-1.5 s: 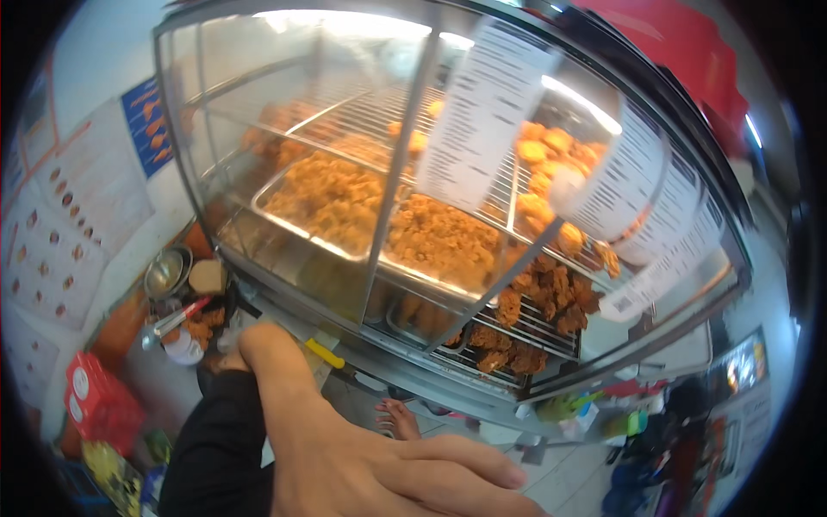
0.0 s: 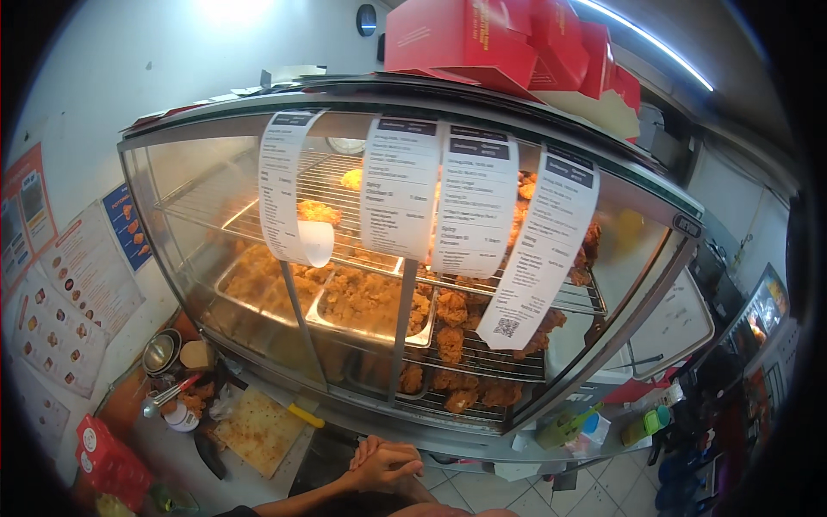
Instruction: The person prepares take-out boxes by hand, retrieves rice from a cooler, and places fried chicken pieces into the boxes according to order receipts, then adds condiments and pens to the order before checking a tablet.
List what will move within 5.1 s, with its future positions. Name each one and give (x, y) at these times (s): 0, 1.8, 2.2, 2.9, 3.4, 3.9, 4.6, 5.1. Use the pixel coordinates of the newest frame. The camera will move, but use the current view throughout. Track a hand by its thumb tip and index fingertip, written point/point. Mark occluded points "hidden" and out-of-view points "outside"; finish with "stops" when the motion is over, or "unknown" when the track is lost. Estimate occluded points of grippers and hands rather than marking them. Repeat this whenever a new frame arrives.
red take-out box: hidden hidden hidden hidden hidden hidden (659, 140) (674, 133)
red take-out box: hidden hidden hidden hidden hidden (681, 119) (706, 138) (757, 166)
left hand: (420, 470)/(419, 473) (482, 448)/(467, 464) (476, 458)/(461, 473) (480, 463)/(461, 481) (468, 466)/(450, 480) (234, 290)/(265, 293) (664, 127)/(659, 96) (674, 134)/(689, 84)

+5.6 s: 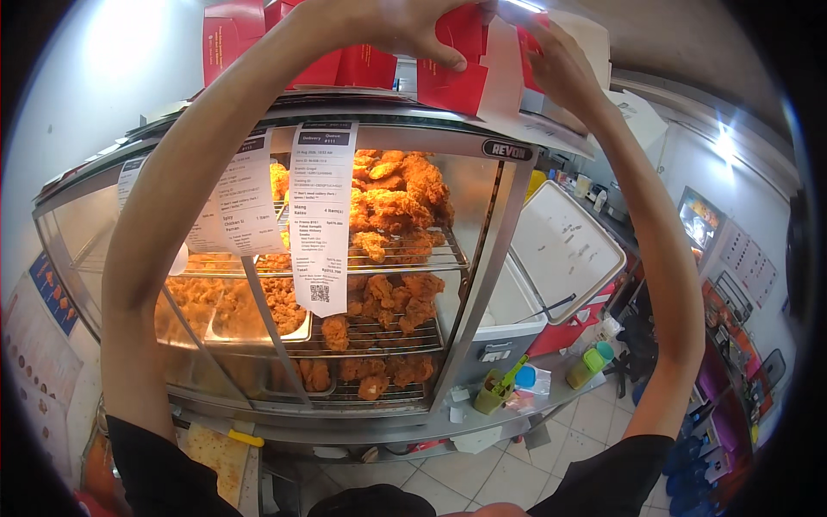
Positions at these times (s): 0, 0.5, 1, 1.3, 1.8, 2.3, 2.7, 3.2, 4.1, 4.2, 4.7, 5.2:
red take-out box: (476, 67) (520, 32) (584, 417) (433, 482) outside outside outside outside outside stops
red take-out box: (569, 58) (596, 49) (523, 359) (474, 440) (223, 503) (153, 468) (214, 490) outside outside stops
left hand: (462, 64)/(498, 6) (450, 52)/(477, 0) (71, 355)/(77, 311) (332, 442)/(341, 459) outside unknown
right hand: (519, 42)/(509, 18) (568, 20)/(560, 8) (552, 420)/(563, 408) (454, 472)/(457, 458) outside (179, 479)/(155, 466) (253, 491)/(253, 499) (239, 504)/(235, 511) (160, 482)/(163, 483) (166, 486)/(169, 484) (204, 498)/(197, 484) (281, 462)/(265, 458)

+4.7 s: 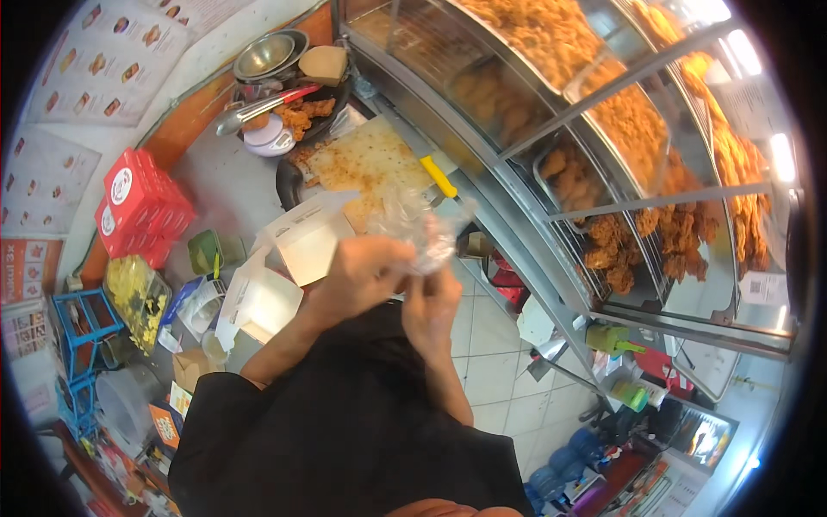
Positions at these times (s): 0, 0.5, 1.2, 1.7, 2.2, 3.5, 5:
left hand: (409, 259)/(406, 255) (485, 318)/(490, 307) (442, 297)/(430, 293) (530, 315)/(528, 306) (544, 325)/(552, 303) (585, 395)/(586, 396) (672, 320)/(668, 324)
right hand: (409, 256)/(413, 231) (538, 283)/(515, 257) (451, 264)/(424, 249) (539, 284)/(522, 269) (561, 315)/(545, 300) (617, 394)/(611, 379) (668, 299)/(658, 280)

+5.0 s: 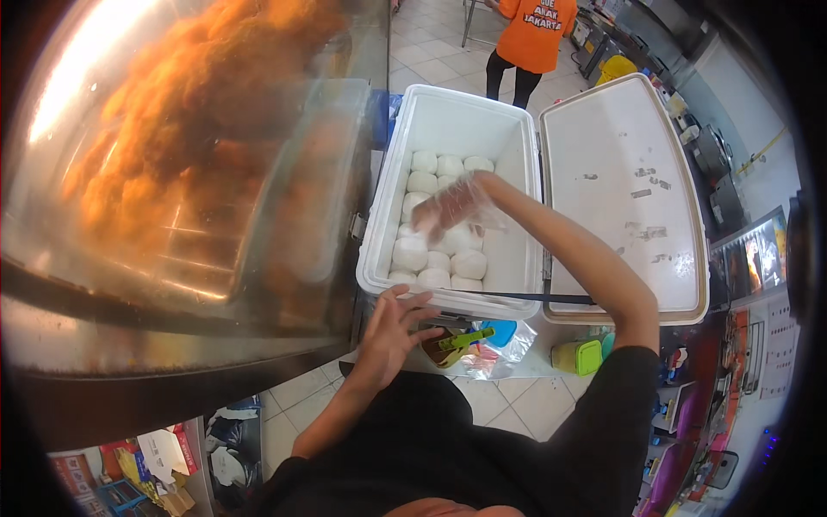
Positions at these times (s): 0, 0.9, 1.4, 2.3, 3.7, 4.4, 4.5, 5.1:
wrapped white rice ball: hidden (306, 417) (185, 441) (172, 446) hidden hidden hidden hidden
wrapped white rice ball: (429, 222) (418, 279) (274, 406) (191, 401) hidden hidden hidden hidden
fried chicken piece: hidden hidden hidden hidden hidden (212, 209) (214, 207) (238, 252)
left hand: (394, 299)/(411, 301) (279, 400)/(319, 384) (197, 443)/(191, 426) (179, 439)/(172, 447) (149, 389)/(154, 392) unknown
right hand: (434, 247)/(416, 233) (361, 258)/(367, 235) (270, 376)/(277, 370) (190, 408)/(182, 401) (236, 208)/(250, 173) (205, 207)/(198, 194) (208, 205)/(198, 195) (218, 222)/(229, 217)

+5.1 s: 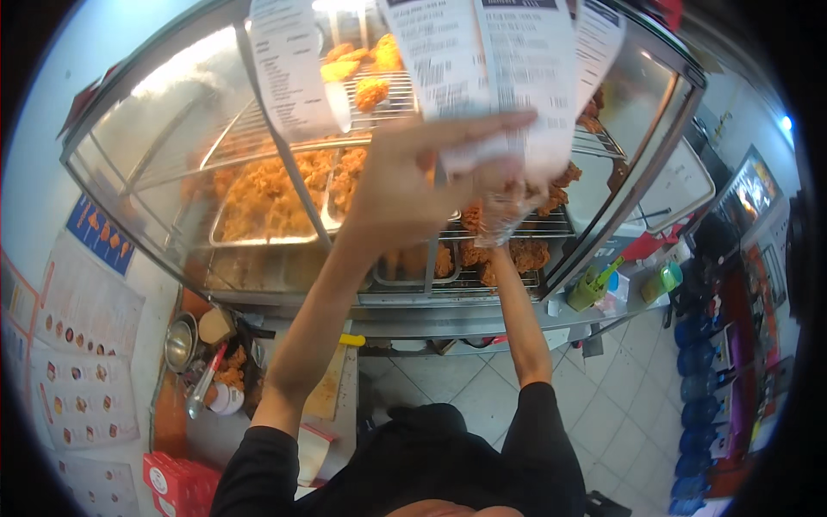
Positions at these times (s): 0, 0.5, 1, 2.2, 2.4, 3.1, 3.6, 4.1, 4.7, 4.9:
pair of order receipts: (491, 84) (299, 454) outside outside outside hidden hidden hidden hidden hidden
fried chicken piece: (514, 194) (412, 345) (295, 440) stops
fried chicken piece: hidden (426, 365) (302, 436) (318, 487) (322, 495) stops
left hand: (512, 175)/(524, 121) (339, 482)/(332, 459) outside outside outside unknown
right hand: (486, 178)/(512, 167) (442, 356)/(420, 346) (291, 425)/(296, 439) (325, 495)/(319, 494) (325, 497)/(320, 493) outside outside outside outside outside

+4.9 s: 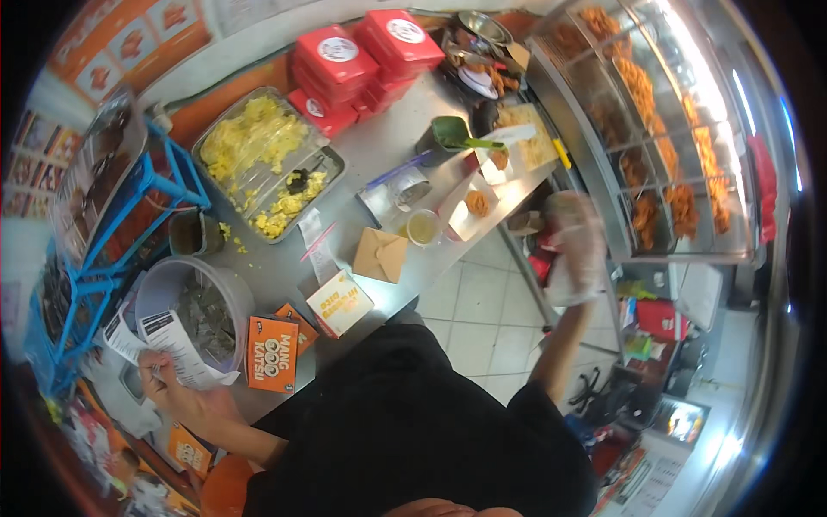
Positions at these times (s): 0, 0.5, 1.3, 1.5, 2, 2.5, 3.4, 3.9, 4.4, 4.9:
pair of order receipts: (165, 346) (454, 251) (647, 325) (649, 367) (584, 356) (592, 376) (605, 406) (613, 410) (605, 424) (601, 430)
green condiment packet: (563, 211) (465, 191) hidden hidden hidden hidden hidden hidden hidden hidden
left hand: (163, 360)/(161, 368) (450, 271)/(450, 277) (644, 327)/(644, 332) (647, 366)/(646, 371) (581, 359)/(581, 355) (583, 367)/(582, 365) (605, 403)/(602, 402) (613, 408)/(610, 408) (607, 418)/(604, 418) (603, 424)/(601, 423)
right hand: (561, 208)/(558, 193) (445, 266)/(454, 246) (482, 376)/(476, 378) (472, 397)/(467, 396) (510, 397)/(508, 395) (553, 430)/(551, 430) (640, 438)/(640, 443) (636, 439)/(636, 440) (635, 442)/(635, 442) (638, 447)/(638, 448)

